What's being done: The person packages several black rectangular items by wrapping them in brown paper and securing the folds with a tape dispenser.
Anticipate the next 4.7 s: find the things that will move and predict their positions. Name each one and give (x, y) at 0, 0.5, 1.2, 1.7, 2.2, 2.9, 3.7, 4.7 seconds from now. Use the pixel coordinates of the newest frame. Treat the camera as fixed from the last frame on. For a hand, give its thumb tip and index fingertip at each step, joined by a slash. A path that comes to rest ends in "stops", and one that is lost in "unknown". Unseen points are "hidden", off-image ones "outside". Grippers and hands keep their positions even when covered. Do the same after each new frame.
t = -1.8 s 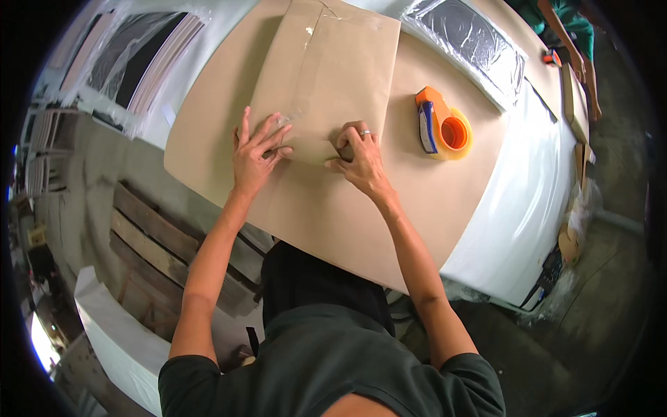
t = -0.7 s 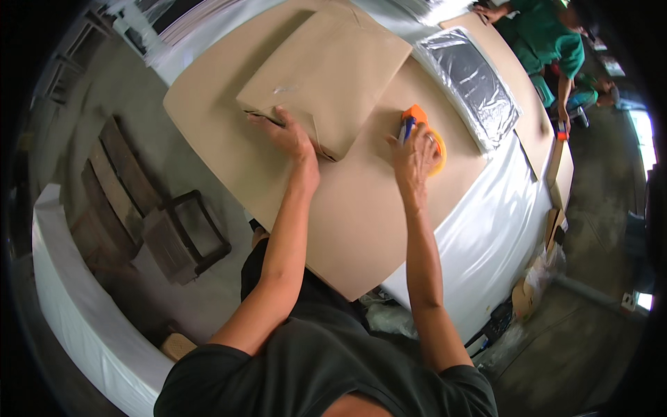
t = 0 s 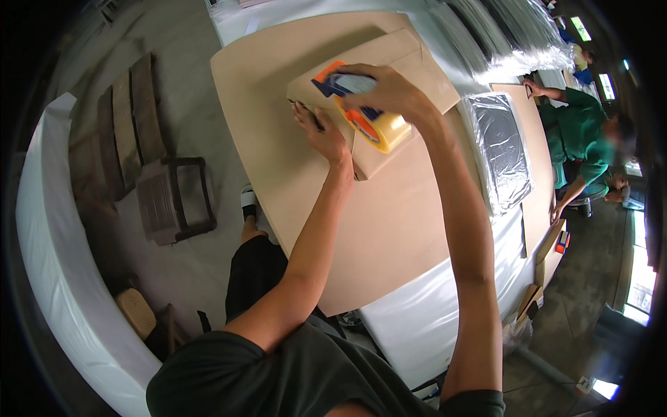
brown paper-wrapped parcel: (380, 89) (384, 96) (376, 102) (361, 94) (398, 97) (391, 103) (452, 56) (304, 132)
orange tape dispenser: (363, 107) (352, 109) (419, 178) (455, 196) (438, 219) stops
left hand: (319, 108)/(296, 102) (315, 110)/(298, 101) (323, 110)/(306, 102) (307, 109)/(283, 99) (358, 116)/(372, 101) (363, 33)/(361, 25) (406, 11)/(407, 2) (334, 38)/(344, 43)
right hand: (347, 100)/(346, 68) (326, 96)/(328, 91) (396, 171)/(388, 157) (424, 197)/(423, 184) (399, 178)/(436, 167) (440, 134)/(445, 137) (474, 103)/(491, 128) (390, 165)/(370, 161)

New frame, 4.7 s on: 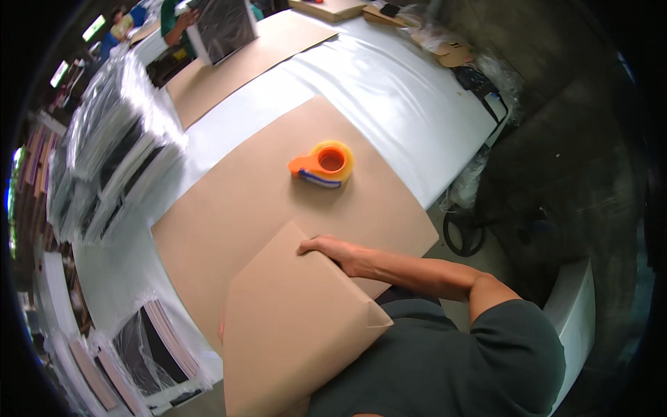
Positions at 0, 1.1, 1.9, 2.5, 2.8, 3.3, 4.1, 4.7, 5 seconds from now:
brown paper-wrapped parcel: (295, 325) (439, 120) (420, 124) stops
orange tape dispenser: (324, 166) (324, 166) (330, 162) (437, 102) (431, 104) stops
stack of black panels in plastic sleeves: (151, 352) (151, 352) (151, 352) (151, 352) (151, 352) (151, 352) (161, 349) (206, 358) (206, 355)
left hand: (212, 312)/(207, 295) (417, 122)/(391, 118) (343, 312)/(348, 292) (340, 289)/(346, 269) (345, 304)/(330, 277) (171, 371)/(161, 377) (172, 379)/(176, 385) (228, 397)/(232, 395) (228, 392)/(234, 388)
right hand: (296, 246)/(297, 255) (449, 105)/(444, 93) (347, 177)/(337, 161) (442, 121)/(446, 104) (427, 108)/(437, 93) (153, 300)/(137, 297) (149, 294)/(152, 288) (224, 327)/(242, 316) (183, 314)/(189, 304)

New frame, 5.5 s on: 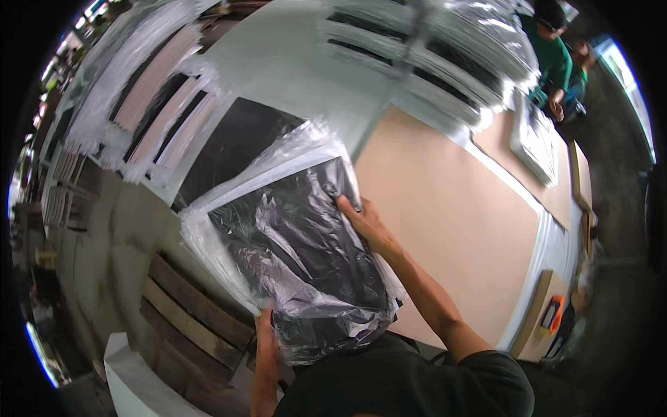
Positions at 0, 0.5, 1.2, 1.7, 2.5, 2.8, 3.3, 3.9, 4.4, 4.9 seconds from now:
stack of black panels in plastic sleeves: (297, 250) (471, 251) (491, 263) (503, 257) (474, 233) (496, 247) (490, 244) (488, 241) (478, 243) (461, 271)
left hand: (263, 302)/(268, 295) (366, 281)/(360, 266) (396, 259)/(391, 251) (441, 213)/(436, 191) (383, 258)/(385, 230) (415, 229)/(410, 197) (435, 217)/(427, 194) (434, 218)/(427, 202) (424, 227)/(418, 213) (466, 203)/(472, 210)
right hand: (338, 197)/(340, 202) (514, 287)/(514, 262) (530, 283)/(532, 262) (560, 274)/(546, 247) (517, 277)/(523, 264) (526, 278)/(529, 256) (545, 271)/(537, 248) (539, 271)/(528, 248) (516, 271)/(515, 252) (504, 239)/(496, 238)

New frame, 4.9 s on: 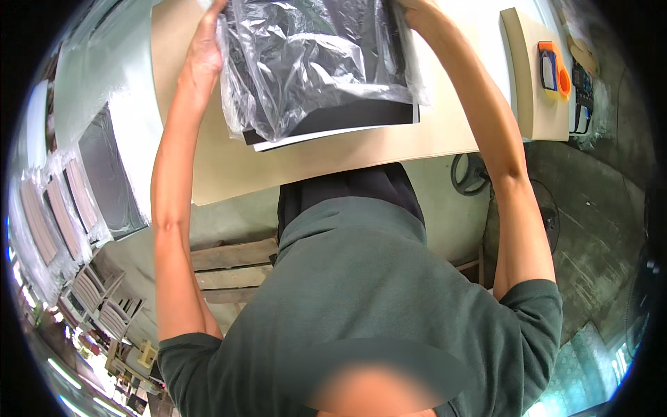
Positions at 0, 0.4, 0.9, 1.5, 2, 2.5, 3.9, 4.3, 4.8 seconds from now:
stack of black panels in plastic sleeves: (318, 60) (320, 61) (311, 55) (305, 20) (307, 6) (313, 19) (320, 26) (314, 19) (302, 15)
large brown paper sheet: (328, 148) (328, 148) (328, 148) (328, 148) (328, 148) (328, 148) (415, 69) (412, 48) (384, 25)
left hand: (216, 7)/(244, 1) (239, 21)/(252, 19) (237, 20)/(250, 17) (249, 82)/(240, 74) outside outside (227, 63)/(210, 56) (228, 64)/(216, 55) (235, 37)/(221, 30)
right hand: outside outside/(353, 8) outside/(347, 5) (406, 27)/(401, 16) (358, 132)/(354, 120) (356, 116)/(340, 123) (478, 82)/(483, 83) (480, 83)/(478, 80) (394, 58)/(397, 46)

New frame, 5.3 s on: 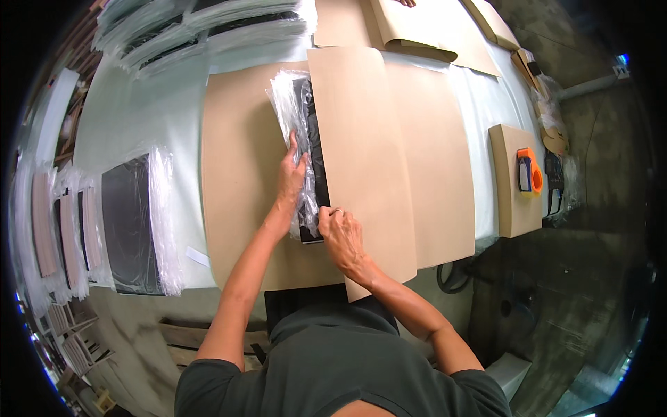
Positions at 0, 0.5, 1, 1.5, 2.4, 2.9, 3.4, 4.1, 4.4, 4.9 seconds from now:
stack of black panels in plastic sleeves: (305, 156) (309, 149) (306, 146) (306, 138) (301, 160) (301, 160) (301, 160) hidden hidden hidden
large brown paper sheet: (349, 167) (352, 163) (348, 156) (348, 155) (349, 185) (332, 159) (327, 168) (345, 183) (352, 201) (351, 193)
left hand: (307, 151)/(293, 127) (332, 162)/(295, 129) (330, 164)/(296, 132) (328, 164)/(300, 132) (226, 259)/(210, 251) (211, 252)/(205, 247) (214, 266)/(215, 259) (364, 269)/(372, 235) (310, 272)/(282, 259) (305, 286)/(294, 278)
right hand: (333, 221)/(331, 214) (336, 223)/(332, 217) (399, 139)/(403, 126) (379, 153)/(392, 122) (339, 158)/(338, 130) unknown

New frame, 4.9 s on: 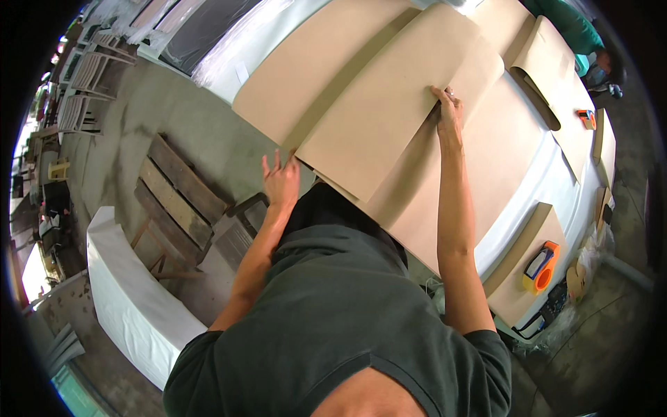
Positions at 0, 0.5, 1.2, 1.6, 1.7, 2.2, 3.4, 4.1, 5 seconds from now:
large brown paper sheet: (396, 120) (408, 101) (422, 80) (421, 85) (420, 89) (421, 95) (425, 100) (417, 100) (419, 93)
left hand: (293, 163)/(291, 149) (370, 39)/(366, 27) (405, 30)/(413, 29) (401, 35)/(402, 29) (400, 38)/(399, 30) (411, 46)/(419, 32) (440, 79)/(457, 69) (443, 77)/(457, 63) (415, 55)/(411, 30)
right hand: (433, 88)/(431, 90) (430, 96)/(426, 100) (420, 129)/(412, 114) (420, 127)/(411, 112) (420, 127)/(411, 113) (419, 126)/(410, 110) (438, 139)/(460, 141) (441, 94)/(457, 84) (471, 112)/(485, 110)

